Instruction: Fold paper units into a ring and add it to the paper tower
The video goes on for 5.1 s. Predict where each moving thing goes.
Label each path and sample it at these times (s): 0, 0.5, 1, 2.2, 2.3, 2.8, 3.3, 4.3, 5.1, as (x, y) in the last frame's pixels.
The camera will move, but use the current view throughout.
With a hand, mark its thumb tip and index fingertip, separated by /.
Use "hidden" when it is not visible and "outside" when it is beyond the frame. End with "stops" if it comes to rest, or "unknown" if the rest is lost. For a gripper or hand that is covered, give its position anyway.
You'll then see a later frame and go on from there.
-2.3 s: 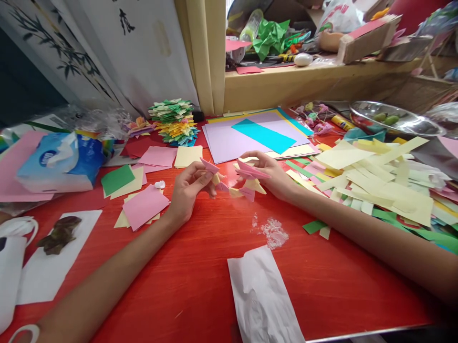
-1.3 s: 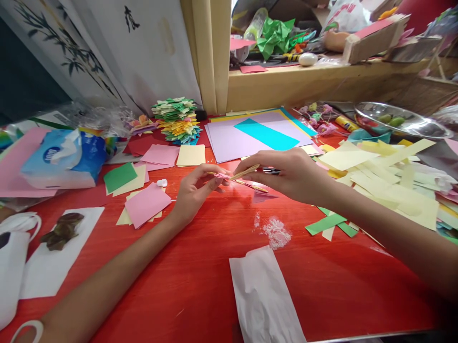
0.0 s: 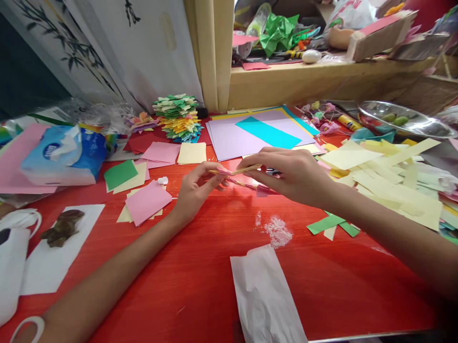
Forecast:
pink and yellow folded paper ring: (245, 185) (243, 187) (238, 198) (237, 204) (237, 204) (238, 202) (239, 202) (238, 203) (233, 209)
yellow folded paper unit: (247, 169) (248, 166) (260, 143) (240, 178) (240, 178) (239, 178) (239, 179) (241, 178) (250, 161)
left hand: (226, 176)/(227, 173) (226, 176)/(228, 173) (222, 173)/(222, 179) (229, 184)/(229, 186) (229, 185)/(230, 186) (229, 187)/(233, 189) (229, 187)/(230, 190) (231, 187)/(230, 192) (227, 184)/(222, 184)
right hand: (250, 170)/(239, 172) (250, 166)/(240, 169) (264, 146)/(252, 130) (236, 181)/(232, 182) (236, 183)/(232, 181) (236, 186)/(234, 185) (237, 183)/(236, 187) (238, 181)/(240, 183) (250, 159)/(251, 166)

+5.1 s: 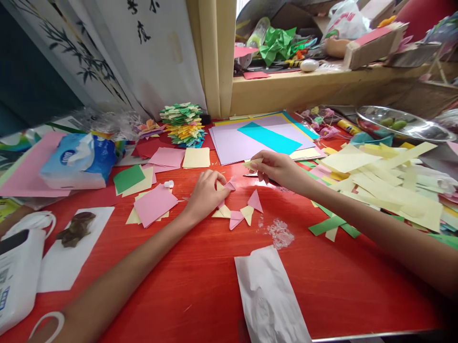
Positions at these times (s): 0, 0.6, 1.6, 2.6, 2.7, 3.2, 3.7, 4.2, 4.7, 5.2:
pink and yellow folded paper ring: (237, 212) (239, 201) (241, 204) (241, 204) (241, 204) (244, 196) (241, 185) (242, 187) stops
yellow folded paper unit: (253, 165) (248, 170) (243, 176) (243, 179) (243, 180) (247, 173) (249, 179) (250, 180) stops
left hand: (231, 187)/(225, 187) (226, 177)/(224, 174) (230, 179)/(228, 176) (229, 178)/(229, 176) (229, 179)/(230, 176) (228, 183)/(229, 180) stops
right hand: (252, 164)/(253, 169) (251, 168)/(243, 172) (252, 176)/(241, 177) (254, 181)/(243, 182) (254, 182)/(243, 184) (253, 168)/(237, 166) (255, 177)/(238, 177) (256, 181)/(247, 186) (257, 184)/(246, 188) (257, 186)/(244, 189)

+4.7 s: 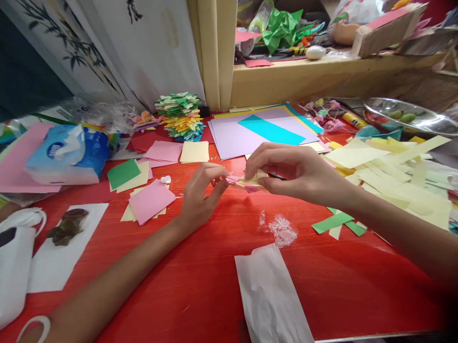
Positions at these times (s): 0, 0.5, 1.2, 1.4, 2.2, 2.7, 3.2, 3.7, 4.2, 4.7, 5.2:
pink and yellow folded paper ring: (243, 186) (243, 186) (242, 184) (242, 184) (245, 186) (245, 187) (243, 188) (240, 188) (248, 186) (247, 192) (247, 199)
yellow folded paper unit: (253, 178) (253, 179) (257, 170) (259, 165) (260, 167) (259, 173) (258, 184) (257, 191) (264, 159) (257, 153) (252, 163)
right hand: (260, 180)/(248, 184) (260, 182)/(246, 185) (261, 181)/(239, 174) (262, 178)/(241, 164) (256, 170)/(251, 179) (258, 173)/(248, 181) (259, 182)/(248, 184) (258, 182)/(251, 189) (257, 166)/(250, 172) (256, 156)/(265, 182) (251, 168)/(275, 185)

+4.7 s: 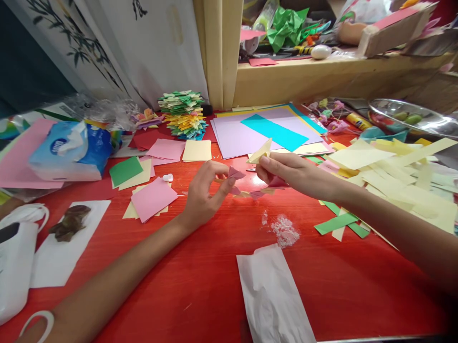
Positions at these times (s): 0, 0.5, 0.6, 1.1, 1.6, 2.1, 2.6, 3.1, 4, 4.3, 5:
pink and yellow folded paper ring: (250, 191) (251, 198) (251, 199) (251, 200) (251, 200) (251, 200) (251, 200) (251, 199) (252, 199) (251, 191) (237, 186)
yellow folded paper unit: (262, 152) (257, 162) (257, 162) (258, 161) (258, 161) (259, 162) (259, 166) (260, 169) (258, 174) (260, 180) (262, 190)
left hand: (234, 180)/(236, 178) (231, 181)/(236, 180) (232, 182)/(237, 180) (232, 182)/(237, 180) (232, 180)/(237, 179) (232, 180)/(238, 179) (232, 181)/(238, 180) (232, 181)/(239, 181) (235, 185)/(232, 189) (233, 184)/(231, 189) (233, 187)/(236, 189)
right hand: (262, 155)/(270, 182) (256, 167)/(280, 185) (256, 167)/(278, 185) (255, 168)/(276, 185) (253, 167)/(278, 184) (253, 170)/(275, 185) (257, 174)/(265, 190) (256, 177)/(261, 192) (259, 178)/(263, 187) (265, 179)/(271, 188) (271, 176)/(265, 187)

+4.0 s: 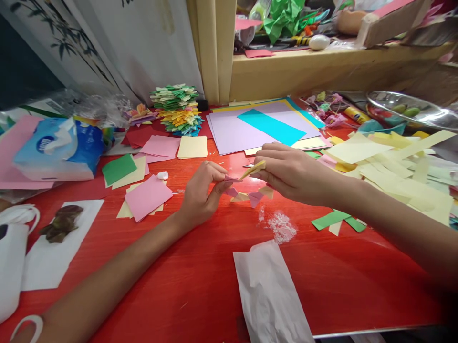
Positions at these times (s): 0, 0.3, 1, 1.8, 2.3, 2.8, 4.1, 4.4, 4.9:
pink and yellow folded paper ring: (248, 195) (246, 188) (232, 183) (235, 190) stops
yellow folded paper unit: (253, 170) (255, 176) (257, 186) (260, 180) (260, 185) (258, 185) (259, 183) (260, 188) (260, 183)
right hand: (254, 174)/(258, 183) (260, 175)/(267, 184) (266, 172)/(261, 184) (260, 180)/(263, 192) (262, 179)/(270, 190) (262, 181)/(271, 191) (277, 171)/(255, 178) (272, 187)/(257, 184) (270, 188)/(252, 183)

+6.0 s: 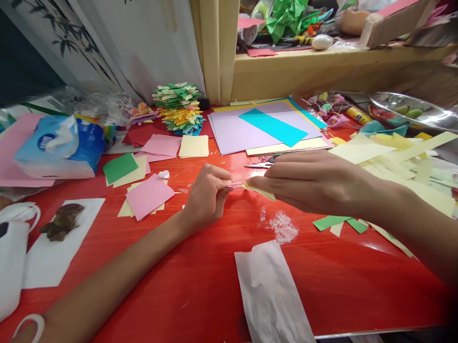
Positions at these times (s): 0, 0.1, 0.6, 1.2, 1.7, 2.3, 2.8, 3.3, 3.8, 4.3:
pink and yellow folded paper ring: (238, 186) (238, 186) (239, 188) (240, 191) (248, 205) (245, 203) (250, 210) (228, 163) (244, 157) (246, 157)
yellow folded paper unit: (260, 191) (260, 190) (262, 191) (262, 189) (254, 170) (251, 170) (250, 175) (187, 143) (215, 147) (220, 151)
left hand: (233, 187)/(233, 189) (233, 187)/(233, 189) (234, 189)/(237, 190) (235, 191)/(237, 194) (231, 178)/(226, 188) (233, 172)/(226, 184) (240, 179)/(226, 192) (207, 151)/(206, 158) (227, 162)/(222, 166) (228, 163)/(222, 173)
right hand: (270, 186)/(257, 186) (269, 186)/(258, 187) (270, 188)/(254, 187) (267, 187)/(258, 187) (250, 170)/(259, 183) (246, 170)/(255, 184) (245, 174)/(261, 187) (281, 134)/(250, 155) (246, 168)/(250, 181) (246, 171)/(251, 185)

